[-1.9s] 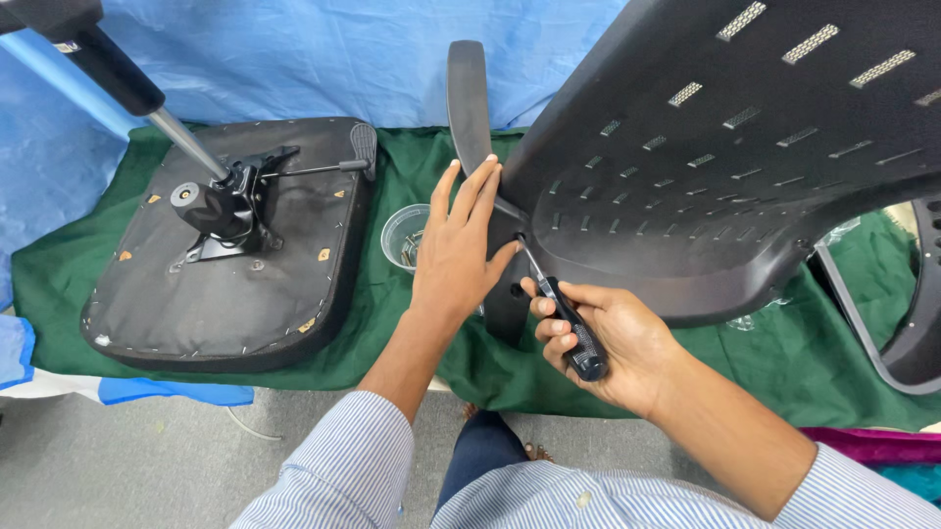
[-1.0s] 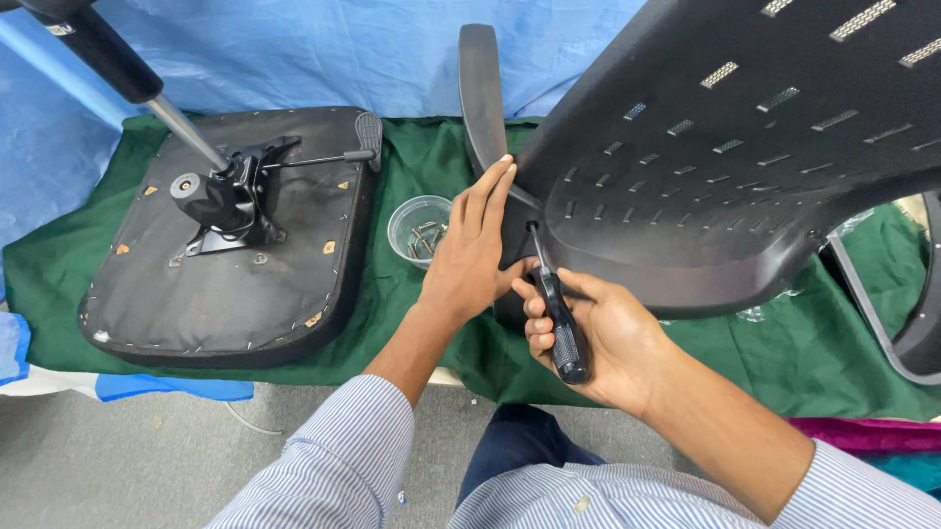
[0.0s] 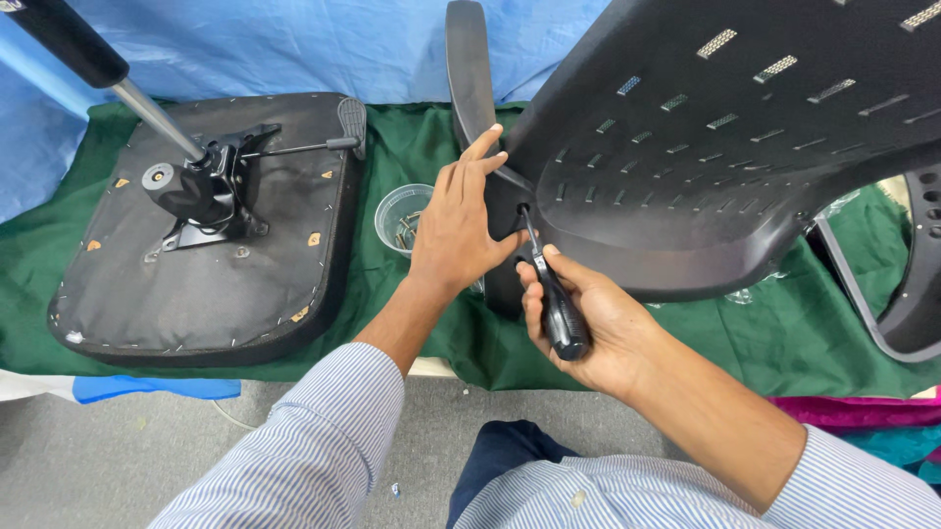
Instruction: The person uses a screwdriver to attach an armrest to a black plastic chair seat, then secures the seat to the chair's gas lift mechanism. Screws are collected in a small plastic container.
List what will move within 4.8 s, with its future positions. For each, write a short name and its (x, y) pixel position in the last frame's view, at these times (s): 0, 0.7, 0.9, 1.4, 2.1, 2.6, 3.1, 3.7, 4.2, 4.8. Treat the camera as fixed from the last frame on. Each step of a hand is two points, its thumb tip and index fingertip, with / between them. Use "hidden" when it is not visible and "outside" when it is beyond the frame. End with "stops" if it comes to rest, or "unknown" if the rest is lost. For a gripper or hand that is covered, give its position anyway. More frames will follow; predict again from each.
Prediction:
black-handled screwdriver: (553, 292) (537, 283) (533, 291) (537, 292) (542, 288) (529, 292) stops
left hand: (525, 240)/(500, 160) (525, 234)/(497, 160) (528, 232)/(498, 159) (533, 233)/(495, 159) (518, 225)/(498, 158) (511, 206)/(498, 158) (508, 204)/(496, 158) (506, 204)/(494, 157) (499, 211)/(489, 156) (500, 209)/(489, 155)
right hand: (551, 248)/(529, 269) (533, 231)/(516, 250) (523, 235)/(515, 256) (540, 248)/(515, 264) (547, 254)/(516, 261) (529, 249)/(511, 280) (539, 255)/(508, 263) (530, 249)/(515, 278) (538, 253)/(505, 267) (533, 251)/(509, 273)

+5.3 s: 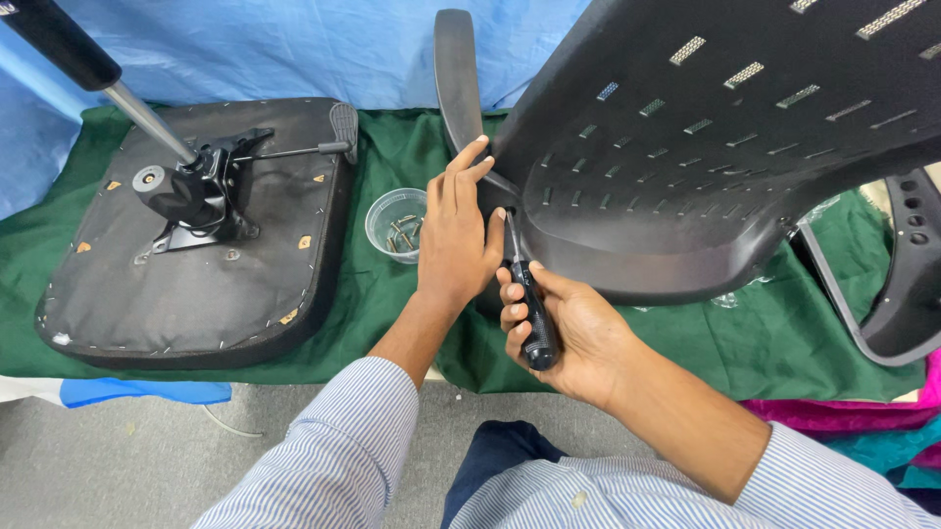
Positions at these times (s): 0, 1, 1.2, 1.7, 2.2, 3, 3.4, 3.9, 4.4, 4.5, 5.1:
black-handled screwdriver: (528, 297) (556, 295) (554, 295) (548, 297) (536, 290) (532, 292) (525, 297) (520, 295) (530, 290) (527, 285) (523, 283)
right hand: (535, 263)/(504, 278) (555, 262)/(527, 276) (553, 262)/(527, 274) (547, 264)/(521, 274) (538, 262)/(510, 270) (540, 260)/(506, 271) (532, 261)/(509, 281) (527, 265)/(501, 278) (527, 251)/(516, 273) (526, 250)/(515, 272) (524, 256)/(500, 264)

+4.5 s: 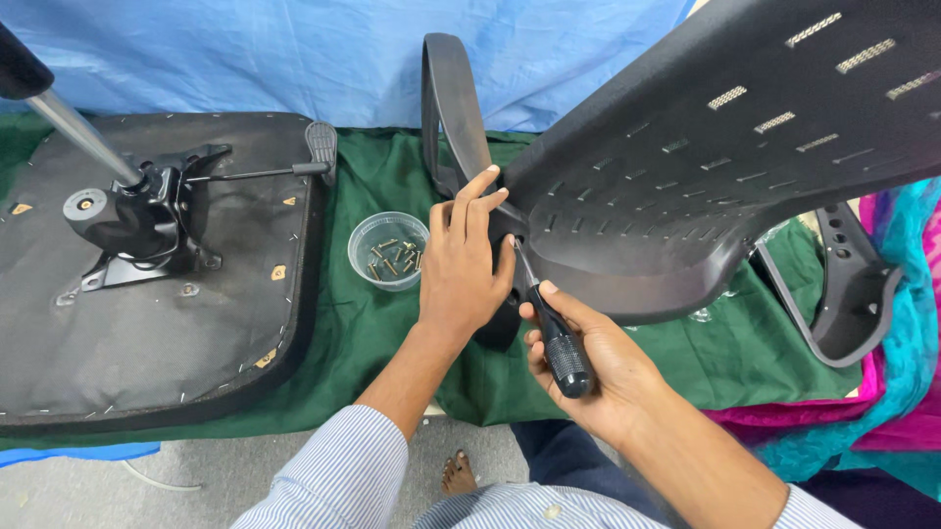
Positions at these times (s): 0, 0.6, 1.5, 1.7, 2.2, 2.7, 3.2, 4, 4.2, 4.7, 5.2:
left hand: (509, 241)/(501, 195) (511, 239)/(503, 191) (516, 237)/(487, 170) (518, 238)/(499, 164) (517, 237)/(501, 165) (509, 242)/(492, 169) (520, 260)/(509, 229) (532, 262)/(554, 276) (528, 263)/(550, 276) (522, 280)/(516, 319) (525, 276)/(527, 317)
right hand: (550, 288)/(536, 310) (550, 295)/(530, 306) (557, 295)/(528, 308) (556, 294)/(526, 308) (564, 289)/(528, 315) (559, 288)/(527, 309) (558, 294)/(535, 313) (550, 284)/(533, 316) (556, 294)/(518, 316) (551, 295)/(527, 315) (549, 288)/(530, 316)

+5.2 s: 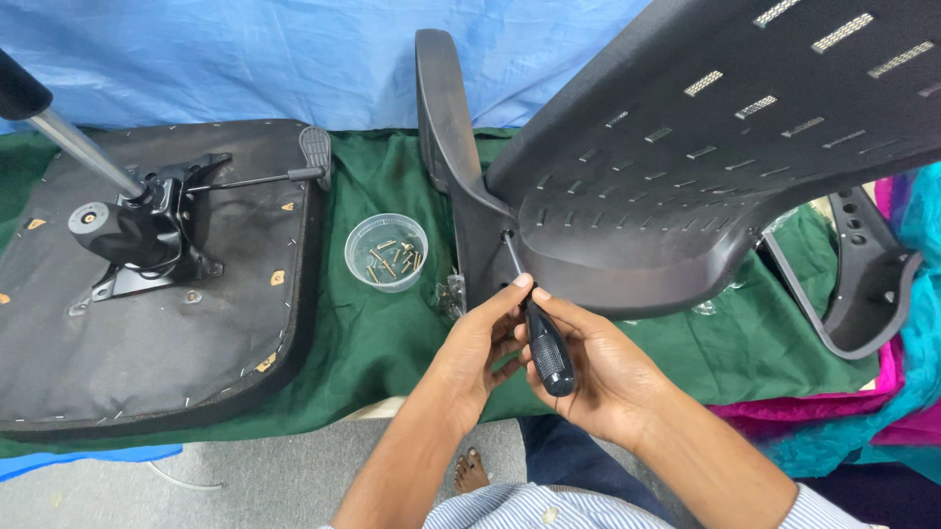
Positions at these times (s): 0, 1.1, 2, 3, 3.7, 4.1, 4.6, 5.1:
left hand: (519, 279)/(523, 320) (518, 275)/(532, 311) (524, 280)/(534, 315) (523, 279)/(534, 318) (509, 280)/(545, 288) (512, 274)/(517, 304) (506, 280)/(533, 291) (518, 289)/(540, 289)

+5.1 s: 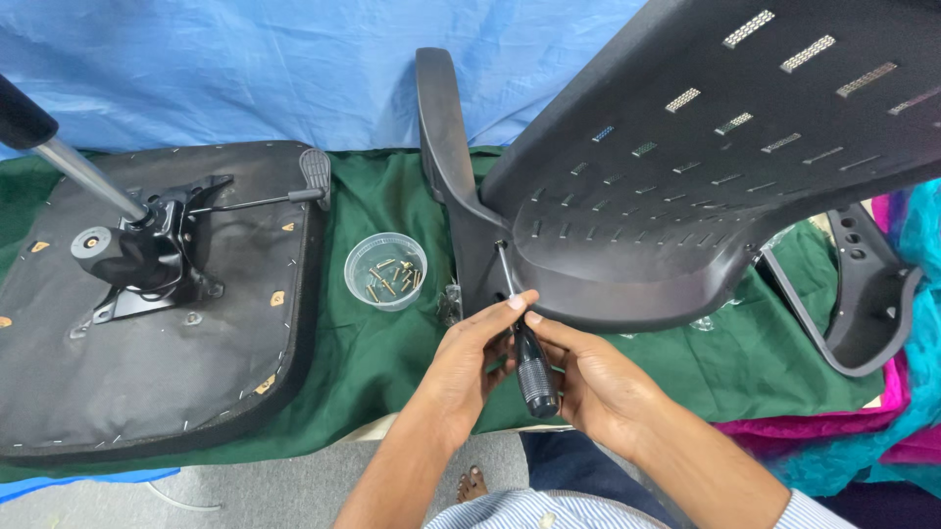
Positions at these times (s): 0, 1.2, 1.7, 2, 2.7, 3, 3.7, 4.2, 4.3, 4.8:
black-handled screwdriver: (525, 338) (534, 347) (531, 341) (529, 344) (526, 341) (517, 349) (533, 335) (542, 335) stops
left hand: (515, 302)/(537, 302) (520, 312)/(530, 303) (509, 303)/(540, 303) (521, 297)/(537, 311) (515, 300)/(528, 290) (528, 304)/(531, 296) (517, 287)/(522, 274) (527, 300)/(536, 291) (527, 299)/(529, 293) (520, 295)/(539, 298)
right hand: (532, 314)/(516, 341) (531, 328)/(524, 346) (539, 327)/(521, 346) (527, 328)/(522, 337) (535, 330)/(513, 347) (527, 337)/(515, 347) (546, 315)/(521, 333) (542, 313)/(533, 328) (549, 309)/(531, 327) (542, 315)/(551, 330)

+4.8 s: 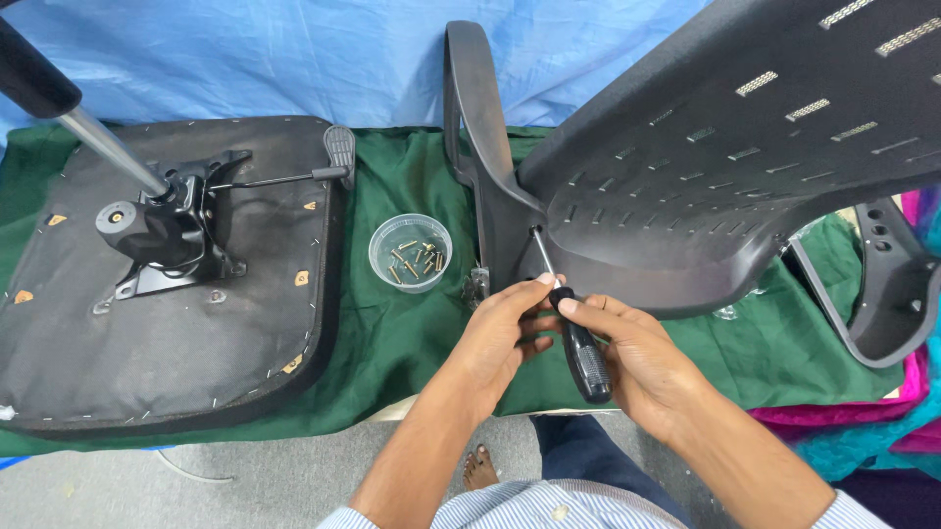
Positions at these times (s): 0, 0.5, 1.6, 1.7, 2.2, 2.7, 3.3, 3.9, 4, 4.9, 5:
black-handled screwdriver: (570, 322) (584, 320) (572, 326) (569, 325) (557, 330) (563, 325) (559, 322) (551, 325) (551, 323) (574, 321) (579, 322)
right hand: (569, 301)/(577, 316) (591, 288)/(572, 310) (578, 304)/(557, 326) (580, 303)/(552, 323) (555, 314)/(547, 326) (570, 307)/(562, 308) (574, 310)/(561, 315) (565, 312)/(547, 322) (565, 312)/(544, 322) (581, 304)/(557, 326) (578, 304)/(562, 318)

